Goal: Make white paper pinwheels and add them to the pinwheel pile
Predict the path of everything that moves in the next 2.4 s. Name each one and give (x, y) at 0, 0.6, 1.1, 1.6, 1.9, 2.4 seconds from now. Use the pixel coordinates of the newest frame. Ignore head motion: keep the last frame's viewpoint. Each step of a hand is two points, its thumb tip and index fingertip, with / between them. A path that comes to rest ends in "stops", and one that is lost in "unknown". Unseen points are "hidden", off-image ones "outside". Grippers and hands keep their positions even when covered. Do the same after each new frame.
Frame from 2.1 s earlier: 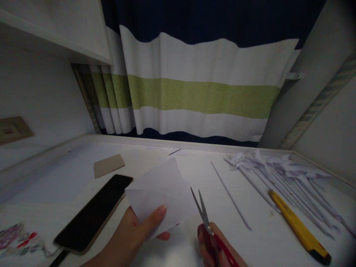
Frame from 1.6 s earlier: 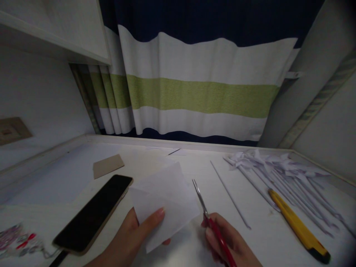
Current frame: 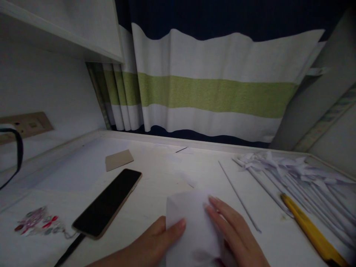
white paper square: (194, 230) (190, 230) (198, 220) (202, 213) (200, 212) (199, 231)
red-handled scissors: (217, 238) (221, 243) (225, 250) stops
left hand: (184, 217)/(192, 226) (178, 212)/(194, 221) (176, 193)/(183, 206) (178, 197)/(177, 203) (178, 202)/(176, 182) (187, 225)/(187, 208)
right hand: (209, 257)/(208, 210) (214, 244)/(217, 202) (219, 225)/(213, 212) (219, 230)/(216, 205) (221, 222)/(217, 207) (218, 227)/(212, 222)

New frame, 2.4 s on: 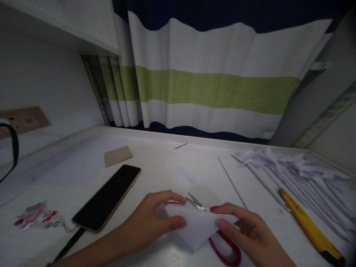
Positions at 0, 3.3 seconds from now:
white paper square: (197, 225) outside
left hand: (185, 220)/(185, 203) (200, 248)/outside

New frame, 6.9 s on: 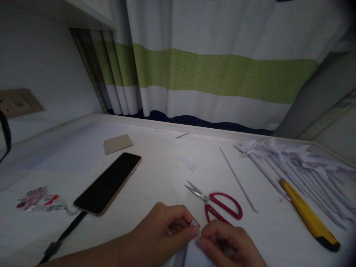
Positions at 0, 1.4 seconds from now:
white paper square: (190, 252) (196, 242)
left hand: (199, 229)/(200, 238) (193, 212)/(193, 220)
right hand: (196, 240)/(201, 252) (198, 228)/(202, 245)

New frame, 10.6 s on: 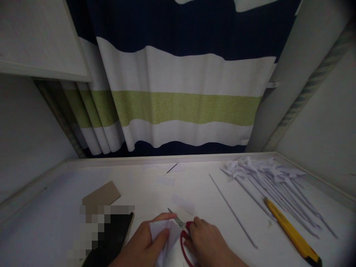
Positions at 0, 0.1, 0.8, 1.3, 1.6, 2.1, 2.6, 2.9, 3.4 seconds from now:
white paper square: hidden (172, 235) (167, 244) (166, 253) (176, 241) (166, 235) (167, 232) (178, 203) (163, 218)
right hand: (191, 237)/(188, 233) (192, 233)/(187, 224) outside/(176, 259) (188, 244)/(191, 252) (194, 215)/(196, 227) (184, 240)/(186, 259) (185, 240)/(189, 258) (191, 219)/(193, 238) (182, 240)/(183, 253)

